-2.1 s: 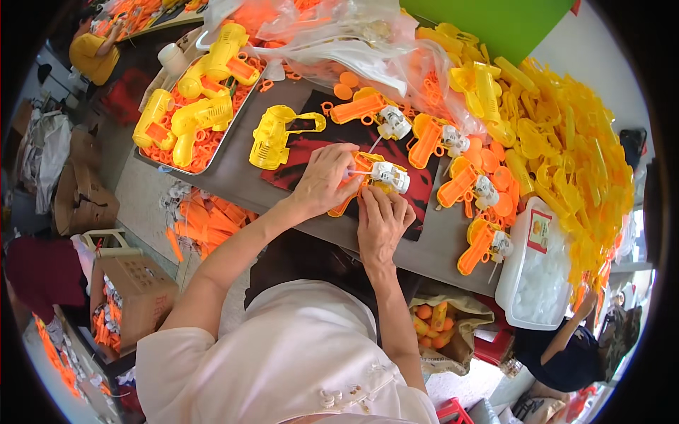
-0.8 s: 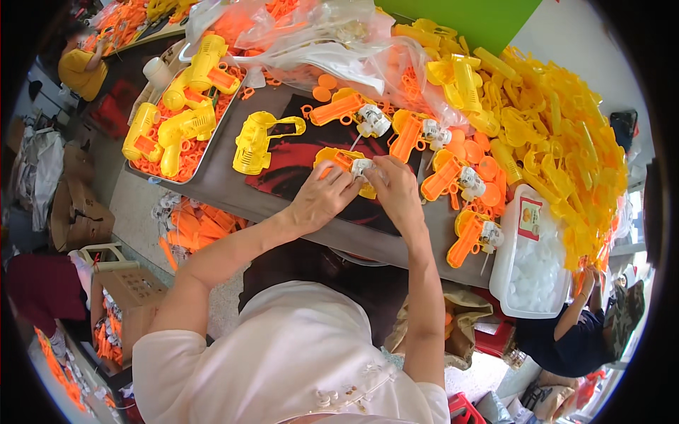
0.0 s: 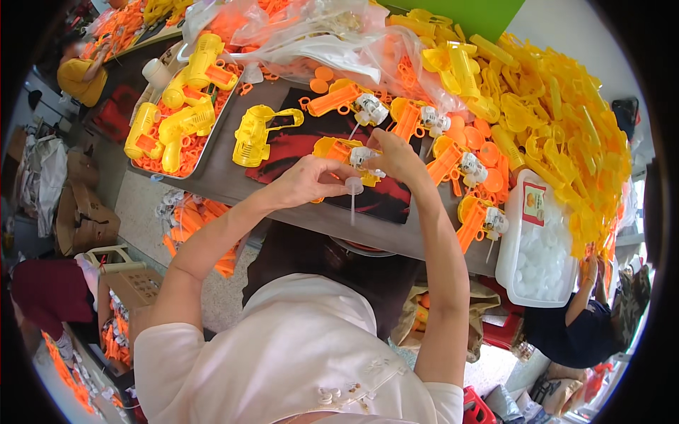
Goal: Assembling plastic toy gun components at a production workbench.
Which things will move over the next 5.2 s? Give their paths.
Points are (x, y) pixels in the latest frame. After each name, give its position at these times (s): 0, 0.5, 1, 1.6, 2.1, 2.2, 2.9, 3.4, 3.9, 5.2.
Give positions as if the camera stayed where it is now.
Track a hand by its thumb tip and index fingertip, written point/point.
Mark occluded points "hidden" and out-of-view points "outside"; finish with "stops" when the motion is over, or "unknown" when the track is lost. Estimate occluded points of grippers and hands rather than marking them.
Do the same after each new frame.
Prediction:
yellow and orange toy gun body: (344, 159) (342, 157) (341, 157) (339, 155) (343, 156) (342, 156) (340, 165) (335, 165) (342, 180) (322, 191)
yellow toy gun half shell: (256, 134) (256, 134) (256, 134) (256, 134) (256, 134) (256, 134) (256, 134) (254, 119) (418, 129) (354, 179)
left hand: (348, 192)/(357, 179) (361, 185)/(370, 174) (357, 185)/(373, 182) (358, 185)/(373, 181) (348, 180)/(355, 168) (346, 181)/(354, 169) (308, 167)/(303, 143) (249, 139)/(235, 119) (395, 163)/(424, 97) (338, 196)/(366, 164)
right hand: (363, 166)/(372, 147) (364, 163)/(370, 146) (365, 163)/(370, 146) (370, 157)/(371, 147) (362, 165)/(371, 147) (360, 166)/(369, 146) (369, 167)/(378, 151) (369, 136)/(386, 116) (364, 130)/(354, 124) (367, 203)/(382, 155)

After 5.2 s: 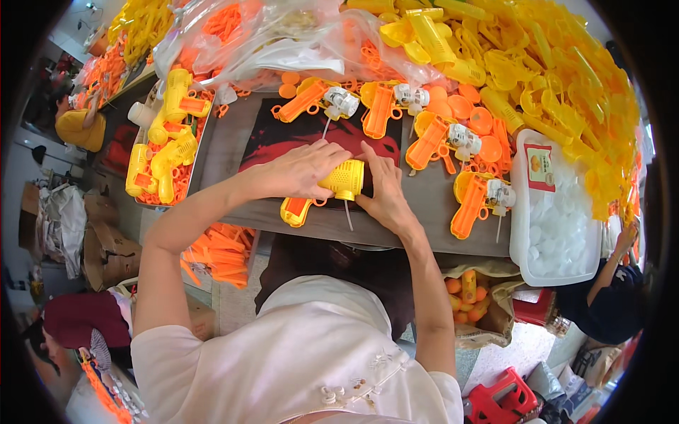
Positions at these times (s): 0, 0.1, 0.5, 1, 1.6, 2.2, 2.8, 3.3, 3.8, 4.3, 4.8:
yellow and orange toy gun body: (312, 193) (308, 193) (305, 194) (307, 196) (329, 191) (326, 183) (293, 161) (284, 169) (244, 152) (227, 141) (227, 141)
yellow and orange toy gun body: (312, 98) (312, 98) (312, 98) (312, 98) (312, 98) (312, 98) (312, 98) (312, 98) (312, 98) (312, 98) (305, 117)
yellow toy gun half shell: (335, 176) (333, 177) (334, 176) (334, 178) (330, 181) (327, 177) (275, 156) (262, 160) (236, 140) (223, 135) (223, 135)
left hand: (324, 196)/(346, 158) (321, 196)/(343, 158) (319, 196)/(338, 157) (317, 201)/(337, 158) (334, 208)/(329, 172) (315, 208)/(322, 152) (302, 194)/(295, 146) (294, 193)/(295, 146) (245, 158)/(238, 138) (277, 132)/(265, 100) (294, 152)/(286, 124)
right hand: (357, 197)/(361, 145) (356, 196)/(361, 144) (355, 198)/(356, 149) (345, 192)/(355, 149) (348, 181)/(347, 172) (351, 209)/(361, 160) (334, 194)/(334, 164) (336, 201)/(336, 170) (341, 201)/(341, 177) (357, 194)/(352, 185) (456, 123)/(455, 119)

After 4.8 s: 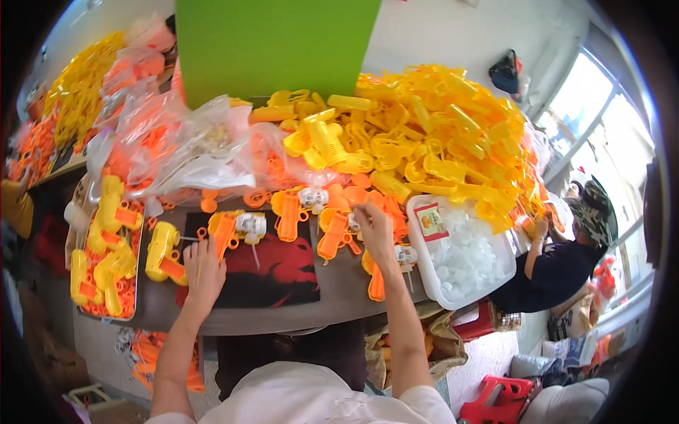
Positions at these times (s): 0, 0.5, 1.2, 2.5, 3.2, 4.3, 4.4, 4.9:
yellow and orange toy gun body: (228, 229) (245, 271) (243, 297) (249, 287) (258, 291) (246, 275) (243, 274) (212, 236)
yellow toy gun half shell: hidden hidden (277, 261) (271, 270) (267, 278) (234, 268) (231, 269) (204, 223)
left hand: (221, 262)/(212, 236) (240, 307)/(225, 278) (267, 282)/(291, 242) (258, 285)/(265, 257) (263, 294)/(259, 259) (261, 305)/(257, 262) (251, 297)/(245, 259) (215, 240)/(195, 221)
right hand: (355, 213)/(353, 209) (439, 178)/(444, 170) (293, 236)/(285, 233) (288, 284)/(285, 240) (285, 287)/(286, 255) (285, 302)/(281, 272) (281, 301)/(273, 278) (288, 290)/(281, 276)

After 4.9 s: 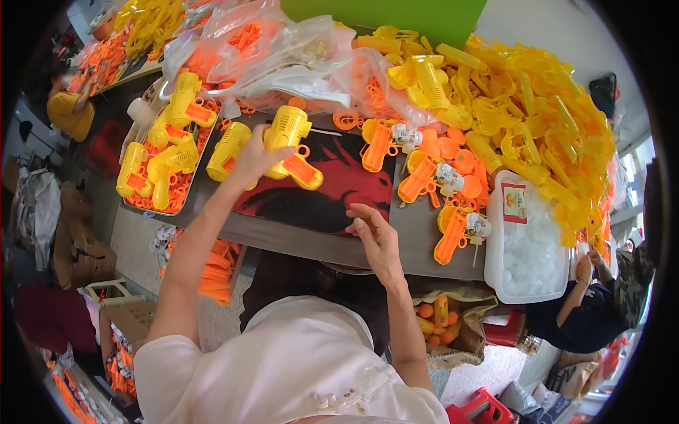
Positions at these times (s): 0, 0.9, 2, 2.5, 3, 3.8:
yellow and orange toy gun body: (290, 146) (269, 129) stops
yellow and orange toy gun body: (383, 142) (378, 141) (321, 200) (321, 200) (318, 202) (312, 208)
yellow toy gun half shell: (284, 130) (266, 123) stops
yellow toy gun half shell: hidden hidden (503, 92) (347, 164) (334, 169) (340, 197)
left hand: (291, 151)/(274, 129) (358, 129)/(356, 124) (302, 164)/(302, 139) (337, 184)/(361, 137) (328, 188)/(340, 149) (321, 210)/(345, 183)
right hand: (356, 220)/(352, 205) (405, 188)/(404, 181) (516, 108)/(509, 103) (393, 161)/(385, 148) (360, 216)/(368, 171) (354, 217)/(364, 174)

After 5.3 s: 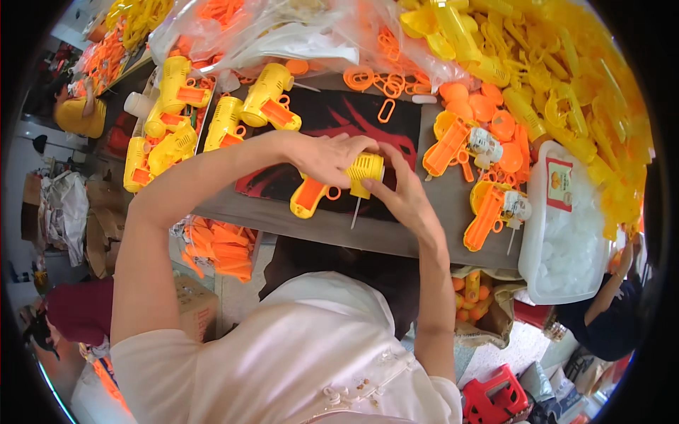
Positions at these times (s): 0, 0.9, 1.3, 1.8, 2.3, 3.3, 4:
yellow and orange toy gun body: (325, 182) (342, 197) (335, 191) (305, 160) (214, 97) (217, 92) (217, 92)
yellow and orange toy gun body: (491, 211) (491, 211) (491, 211) (491, 211) (479, 203) (409, 215) (320, 180)
yellow toy gun half shell: (359, 170) (351, 186) (339, 178) (292, 151) (214, 84) stops
left hand: (336, 192)/(365, 147) (354, 210)/(343, 169) (331, 214)/(336, 165) (310, 196)/(319, 149) (217, 94)/(202, 78) (381, 186)/(390, 182) (301, 164)/(312, 149)
right hand: (364, 186)/(380, 147) (345, 203)/(356, 154) (345, 203)/(362, 138) (348, 201)/(352, 173) (451, 213)/(460, 198) (420, 251)/(438, 238) (529, 78)/(530, 74)

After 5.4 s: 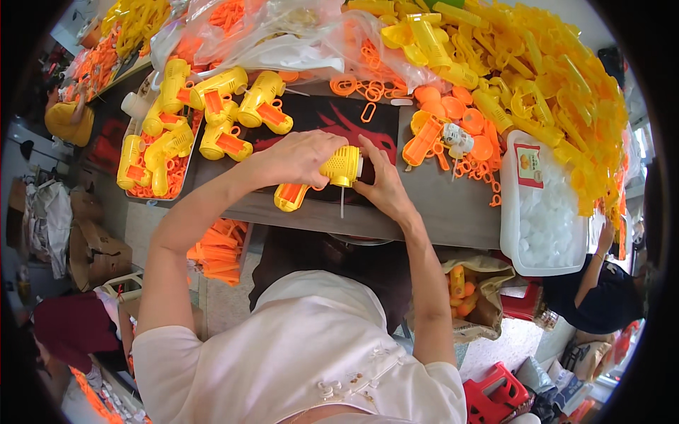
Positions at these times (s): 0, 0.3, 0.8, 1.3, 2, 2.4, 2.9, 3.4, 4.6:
yellow and orange toy gun body: (307, 182) (310, 179) (316, 177) (314, 174) (316, 175) (330, 172) (340, 175) (312, 140) hidden
yellow toy gun half shell: (335, 163) (337, 164) (335, 168) (337, 170) (330, 167) (341, 166) (348, 163) (300, 128) hidden
left hand: (321, 182)/(344, 144) (323, 181)/(344, 147) (320, 186)/(339, 151) (314, 190)/(343, 152) (322, 182)/(324, 154) (340, 187)/(338, 150) (332, 189)/(348, 133) (319, 169)/(322, 123) (405, 129)/(402, 115)
right hand: (356, 186)/(361, 135) (355, 186)/(359, 139) (352, 189)/(357, 142) (353, 191)/(358, 143) (352, 170)/(354, 152) (329, 182)/(340, 142) (343, 187)/(366, 123) (364, 180)/(364, 153) (428, 175)/(425, 168)

